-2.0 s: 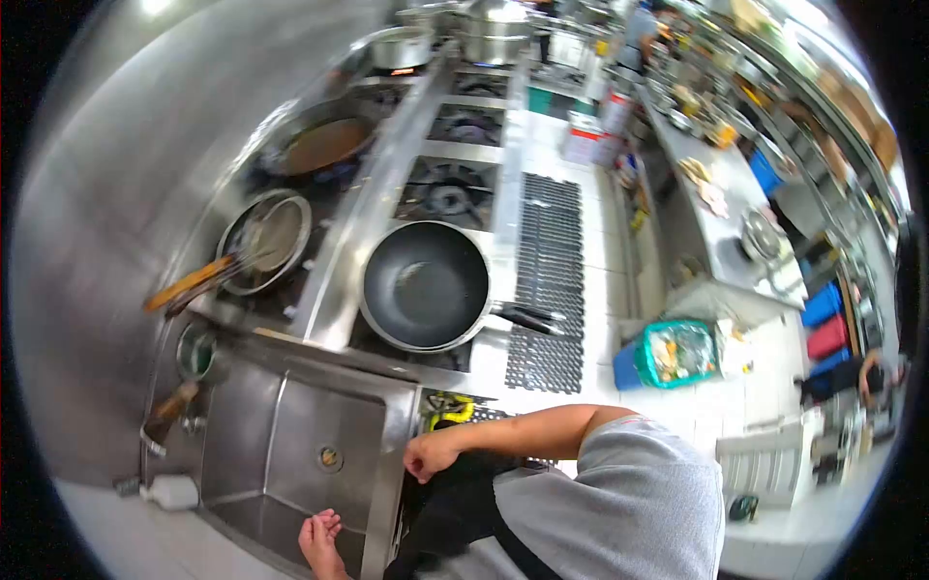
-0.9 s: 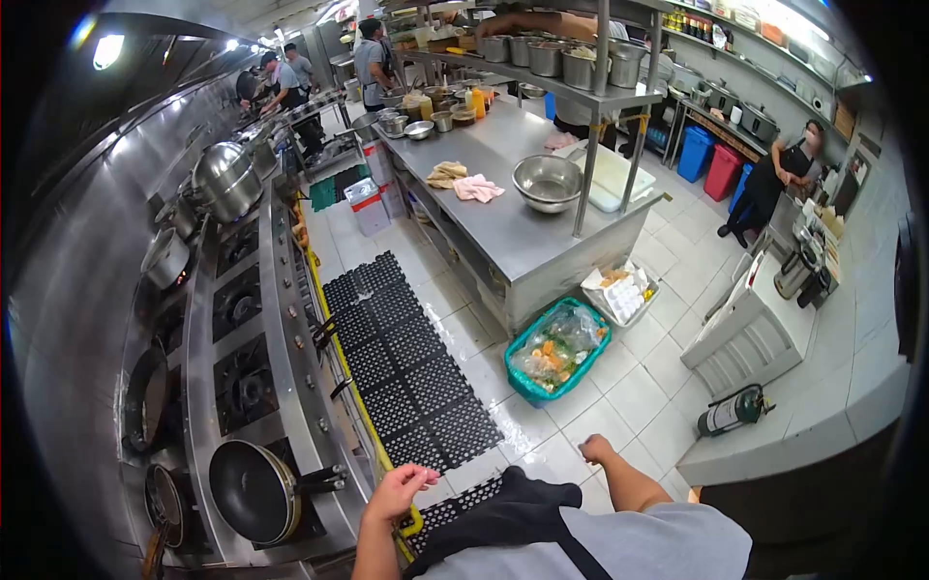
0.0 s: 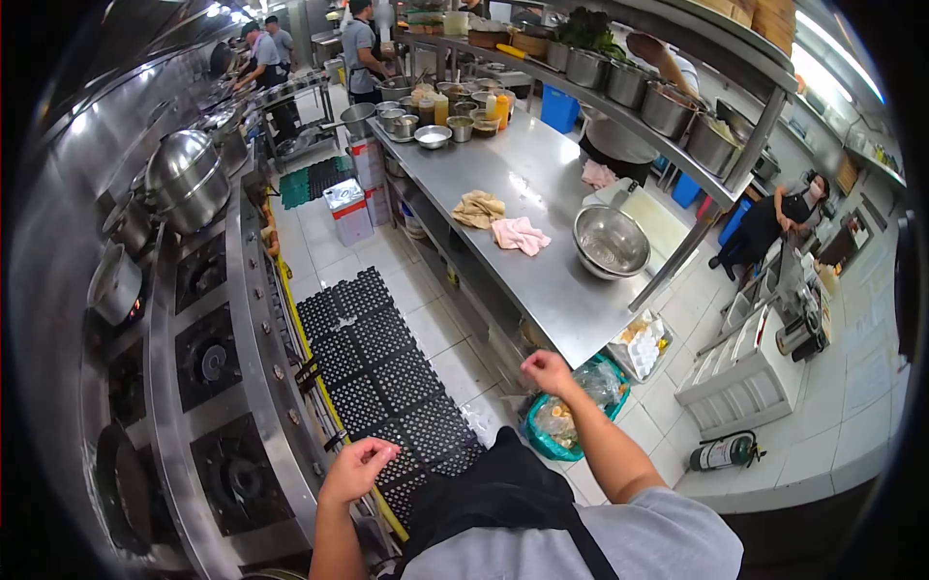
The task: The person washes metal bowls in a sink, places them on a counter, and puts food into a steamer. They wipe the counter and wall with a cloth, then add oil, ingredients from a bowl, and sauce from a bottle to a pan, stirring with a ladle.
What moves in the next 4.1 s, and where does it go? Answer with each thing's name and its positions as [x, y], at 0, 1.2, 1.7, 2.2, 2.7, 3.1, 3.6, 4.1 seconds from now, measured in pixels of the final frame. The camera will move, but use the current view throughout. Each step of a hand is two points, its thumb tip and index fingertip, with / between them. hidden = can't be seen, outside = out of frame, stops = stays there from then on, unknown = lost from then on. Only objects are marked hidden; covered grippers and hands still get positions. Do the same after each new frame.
pink cloth: [520, 235] [511, 162] [547, 166] [551, 188] [479, 209] [466, 232] [477, 180] [485, 197]
left hand: [388, 450]/[397, 453] [486, 167]/[485, 138] [548, 142]/[550, 151] [538, 179]/[544, 184] [459, 181]/[469, 183] [427, 213]/[434, 209] [429, 171]/[434, 170] [481, 228]/[491, 227]
right hand: [525, 365]/[526, 367] [522, 129]/[518, 135] [566, 165]/[574, 168] [576, 166]/[584, 166] [526, 242]/[526, 244] [522, 262]/[536, 269] [554, 232]/[554, 236] [486, 236]/[492, 223]

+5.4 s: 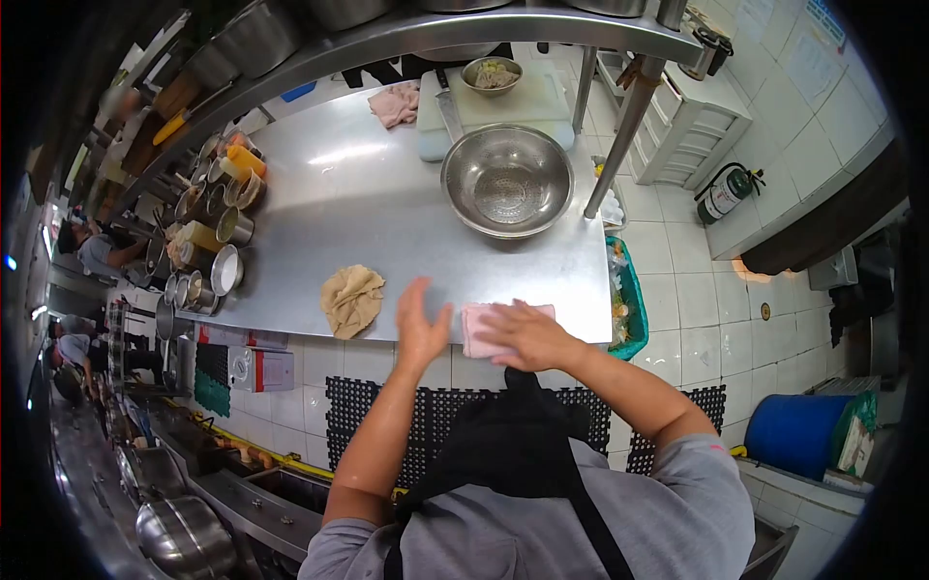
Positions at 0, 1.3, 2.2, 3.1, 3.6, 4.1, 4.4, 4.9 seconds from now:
pink cloth: [505, 329] hidden [609, 434] hidden hidden hidden hidden hidden
tan cloth: [351, 300] [334, 479] [501, 559] [687, 535] [736, 553] [636, 540] [557, 539] [542, 529]
left hand: [442, 308]/[421, 278] [352, 561]/[357, 553] outside [715, 503]/[715, 504] [795, 504]/[775, 516] [685, 562]/[665, 556] [609, 558]/[611, 561] [599, 545]/[612, 532]
right hand: [503, 356]/[487, 330] [317, 497]/[317, 502] outside outside outside [572, 578]/[575, 578] [512, 539]/[508, 541] [483, 563]/[481, 558]

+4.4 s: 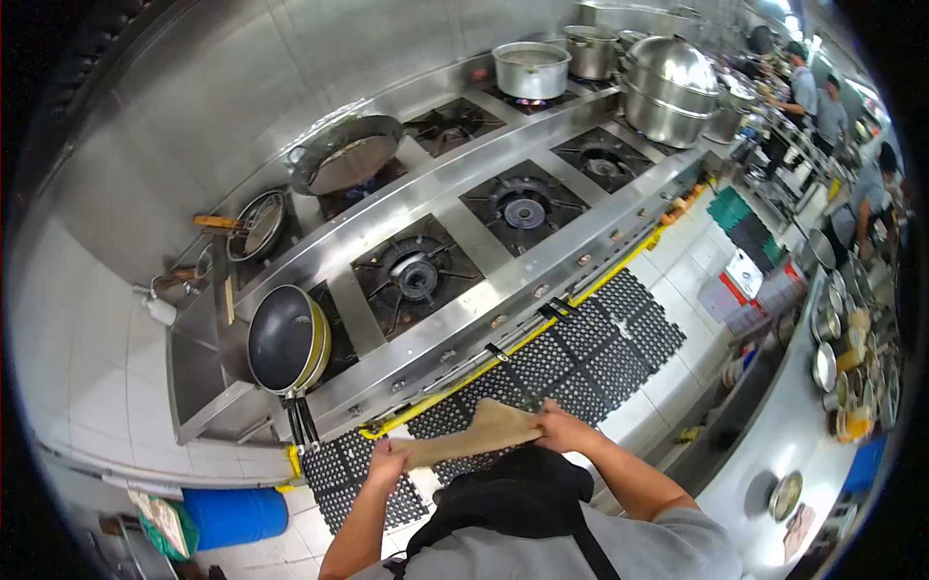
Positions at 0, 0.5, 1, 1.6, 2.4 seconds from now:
tan cloth: [472, 436] [496, 443] [347, 512] [333, 518] [326, 329]
left hand: [408, 449]/[400, 442] [447, 478]/[435, 483] [363, 510]/[383, 509] [327, 531]/[329, 526] [297, 335]/[303, 326]
right hand: [534, 437]/[532, 429] [540, 396]/[546, 400] [385, 542]/[384, 538] [345, 510]/[331, 500] [352, 310]/[353, 303]

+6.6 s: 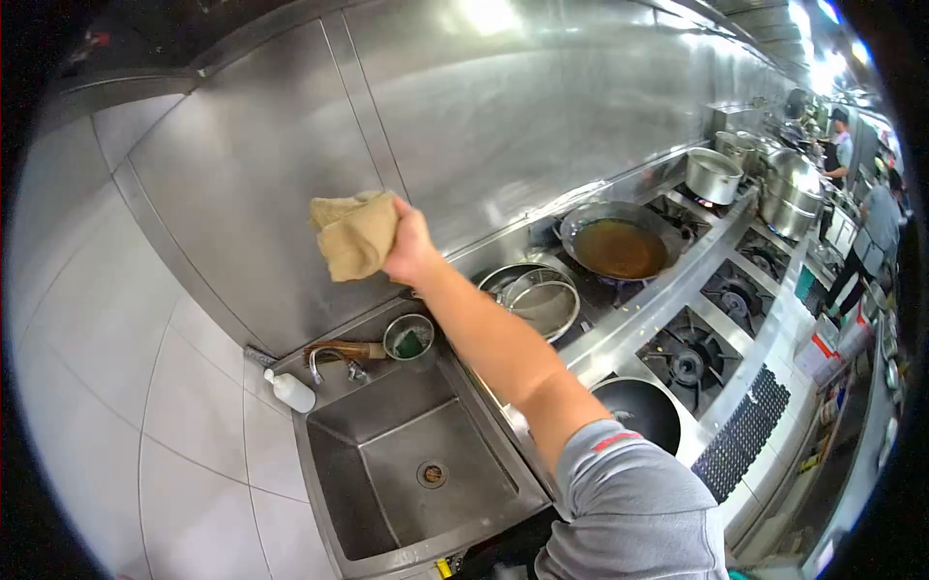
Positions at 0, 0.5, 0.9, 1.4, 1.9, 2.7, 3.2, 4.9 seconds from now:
tan cloth: hidden [782, 422] [838, 459] [837, 432] [750, 192] [515, 81] [571, 28] hidden

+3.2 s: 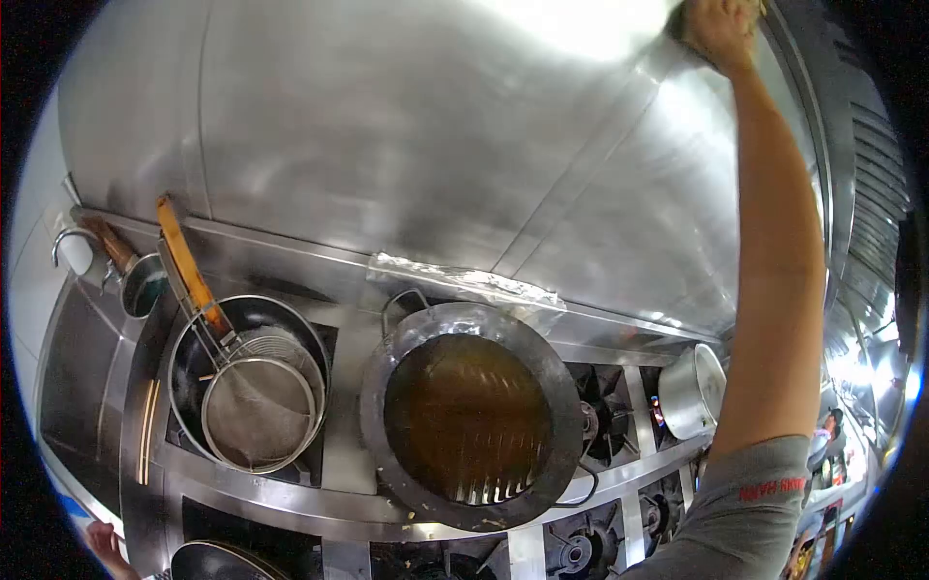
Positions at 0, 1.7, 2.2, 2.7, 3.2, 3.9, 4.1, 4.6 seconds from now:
tan cloth: [718, 17] hidden [635, 571] outside outside outside outside outside

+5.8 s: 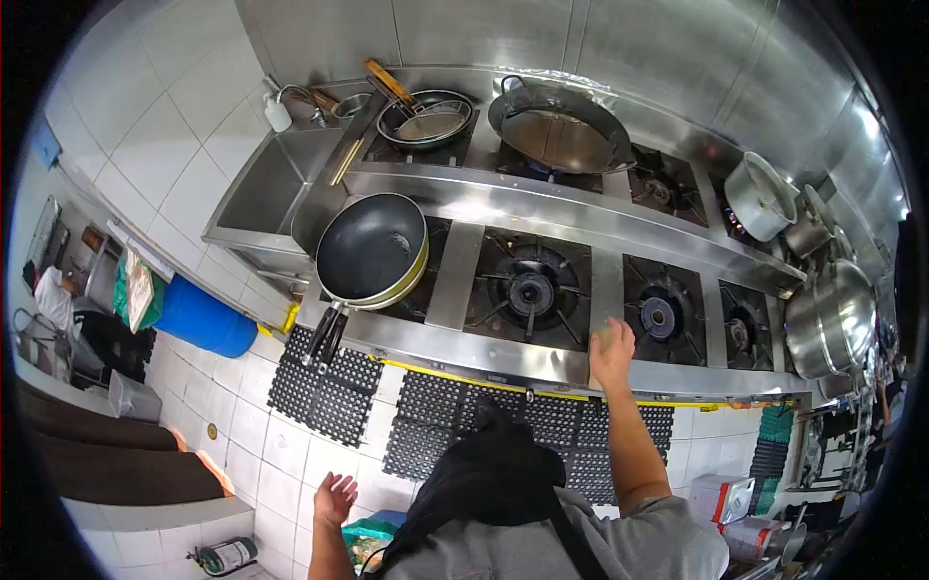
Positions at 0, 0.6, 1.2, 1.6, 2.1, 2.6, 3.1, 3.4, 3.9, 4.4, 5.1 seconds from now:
left hand: [329, 474]/[342, 475] [343, 518]/[344, 522] [275, 494]/[278, 498] [216, 416]/[218, 417] [184, 357]/[186, 358] [211, 269]/[217, 269] [219, 327]/[228, 330] [224, 338]/[234, 341] [249, 357]/[259, 361] [228, 384]/[251, 399] [278, 445]/[305, 457]
right hand: [598, 336]/[614, 316] [508, 230]/[499, 226] [409, 206]/[409, 210] [284, 197]/[293, 206] [208, 189]/[214, 183] [179, 266]/[188, 261] [132, 407]/[141, 402] [146, 439]/[155, 435] [239, 444]/[243, 434] [172, 564]/outside [275, 565]/[298, 571]

